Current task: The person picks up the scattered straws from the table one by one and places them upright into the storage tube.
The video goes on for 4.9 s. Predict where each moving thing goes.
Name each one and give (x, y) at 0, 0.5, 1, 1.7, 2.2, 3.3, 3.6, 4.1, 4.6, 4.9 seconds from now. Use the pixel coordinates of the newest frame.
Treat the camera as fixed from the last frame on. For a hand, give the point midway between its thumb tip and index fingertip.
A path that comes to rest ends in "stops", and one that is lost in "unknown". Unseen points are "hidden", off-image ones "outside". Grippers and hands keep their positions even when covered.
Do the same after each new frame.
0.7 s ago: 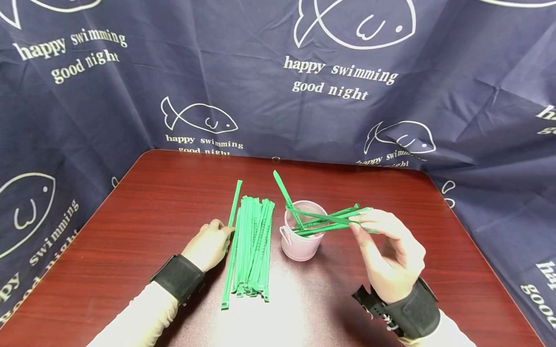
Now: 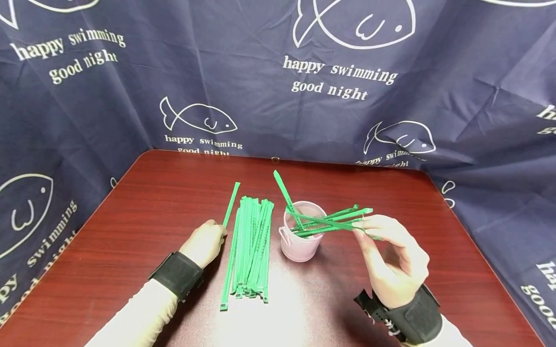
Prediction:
green wrapped straw: (337, 225) (336, 228) (326, 229) (324, 225) (327, 222) hidden hidden hidden hidden hidden
green wrapped straw: (228, 216) (225, 220) (223, 222) (228, 217) (233, 215) (270, 222) (285, 228) (298, 232) (307, 231) (323, 225)
left hand: (218, 242) (214, 241) (210, 245) (217, 237) (221, 232) (256, 236) (267, 243) (271, 249) (270, 248) (254, 237)
right hand: (358, 232) (354, 233) (331, 234) (326, 227) (333, 219) (322, 225) (320, 224) (318, 230) (322, 231) (340, 225)

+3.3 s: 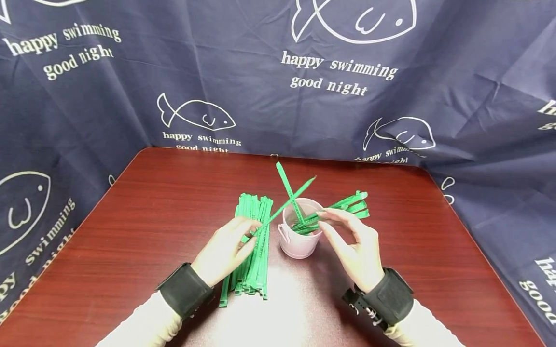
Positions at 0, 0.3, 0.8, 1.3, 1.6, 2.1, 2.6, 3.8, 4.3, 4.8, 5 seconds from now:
green wrapped straw: (268, 221) (283, 227) (296, 232) (305, 230) (321, 224) (347, 208) (347, 211) (328, 218) (326, 217) hidden hidden
green wrapped straw: hidden hidden hidden hidden hidden hidden (232, 242) (233, 233) (236, 230) (242, 220) (252, 213)
green wrapped straw: (228, 268) (228, 268) (228, 268) (228, 268) (228, 268) (228, 268) (221, 272) stops
left hand: (255, 234) (266, 241) (269, 247) (268, 246) (252, 235) (238, 246) (234, 246) (232, 240) (234, 233) (240, 228) (247, 228)
right hand: (321, 223) (318, 222) (316, 228) (320, 229) (339, 224) (374, 205) (367, 208) (327, 222) (331, 220) (326, 223) (322, 222)

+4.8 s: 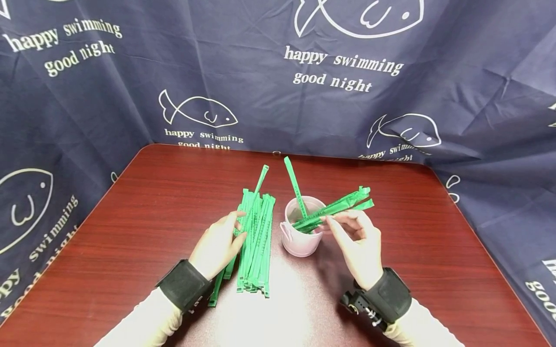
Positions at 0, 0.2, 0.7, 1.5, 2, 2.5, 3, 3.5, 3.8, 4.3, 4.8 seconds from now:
green wrapped straw: (244, 218) (254, 211) (278, 227) (302, 231) (334, 214) (351, 207) (340, 214) (329, 216) (326, 216) hidden hidden
green wrapped straw: (220, 273) (220, 273) (220, 273) (220, 273) (220, 273) (220, 273) (228, 255) (228, 251) (229, 248) (235, 237) (251, 223)
left hand: (242, 226) (249, 227) (272, 235) (280, 245) (258, 238) (235, 240) (226, 243) (226, 240) (226, 238) (234, 228) (247, 223)
right hand: (329, 222) (325, 221) (317, 219) (319, 225) (353, 208) (374, 203) (357, 213) (338, 216) (333, 217) (335, 216) (327, 217)

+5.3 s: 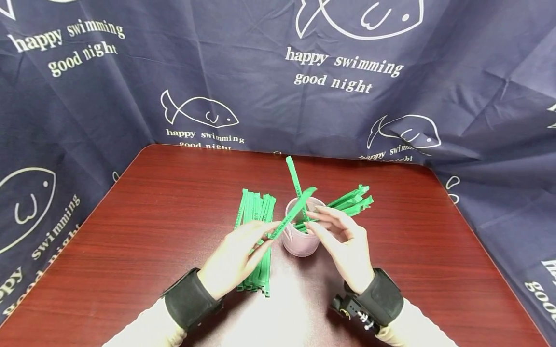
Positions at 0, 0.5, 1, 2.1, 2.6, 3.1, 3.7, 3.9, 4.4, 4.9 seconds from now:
green wrapped straw: (274, 234) (300, 231) (317, 219) (345, 208) (334, 213) (326, 216) hidden hidden hidden hidden
green wrapped straw: hidden hidden hidden (234, 230) (237, 224) (243, 219) (250, 206) (257, 202) (283, 220) (308, 222)
left hand: (274, 236) (282, 244) (263, 240) (228, 245) (226, 241) (231, 237) (240, 227) (246, 225) (271, 234) (277, 241)
right hand: (312, 221) (311, 225) (334, 217) (367, 204) (350, 210) (335, 212) (336, 208) (339, 204) (329, 210) (324, 218)

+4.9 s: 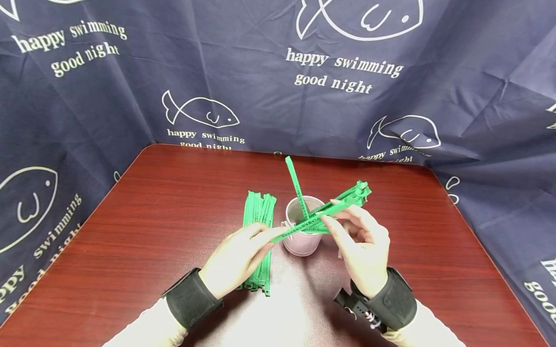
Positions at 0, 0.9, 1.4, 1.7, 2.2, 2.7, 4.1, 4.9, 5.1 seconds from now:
green wrapped straw: (308, 222) (328, 213) (349, 202) (342, 206) (328, 213) hidden hidden hidden hidden
green wrapped straw: hidden hidden hidden (241, 243) (241, 243) (232, 240) (300, 225) (342, 201) (336, 206)
left hand: (277, 241) (253, 234) (239, 247) (237, 248) (240, 246) (226, 254) (280, 240) (242, 254) (237, 254)
right hand: (324, 217) (345, 209) (367, 199) (358, 202) (336, 211) (333, 208) (322, 213) (370, 193) (363, 196)

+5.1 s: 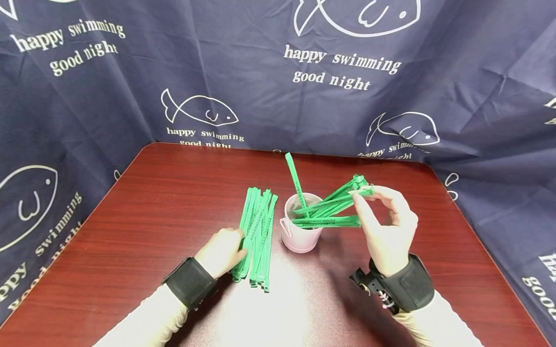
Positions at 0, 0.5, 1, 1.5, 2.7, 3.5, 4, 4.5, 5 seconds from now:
green wrapped straw: (334, 202) (322, 212) hidden hidden hidden hidden hidden hidden hidden
green wrapped straw: (252, 229) (248, 228) (260, 200) (301, 215) (345, 195) (323, 207) hidden hidden hidden
green wrapped straw: hidden hidden hidden hidden hidden (238, 224) (233, 225) (257, 202) (296, 216)
left hand: (237, 251) (234, 249) (248, 229) (277, 236) (232, 246) (227, 245) (226, 252) (242, 230) (265, 237)
right hand: (361, 193) (335, 206) (328, 196) (329, 198) (370, 194) (333, 205) (331, 202) (331, 190) (320, 196)

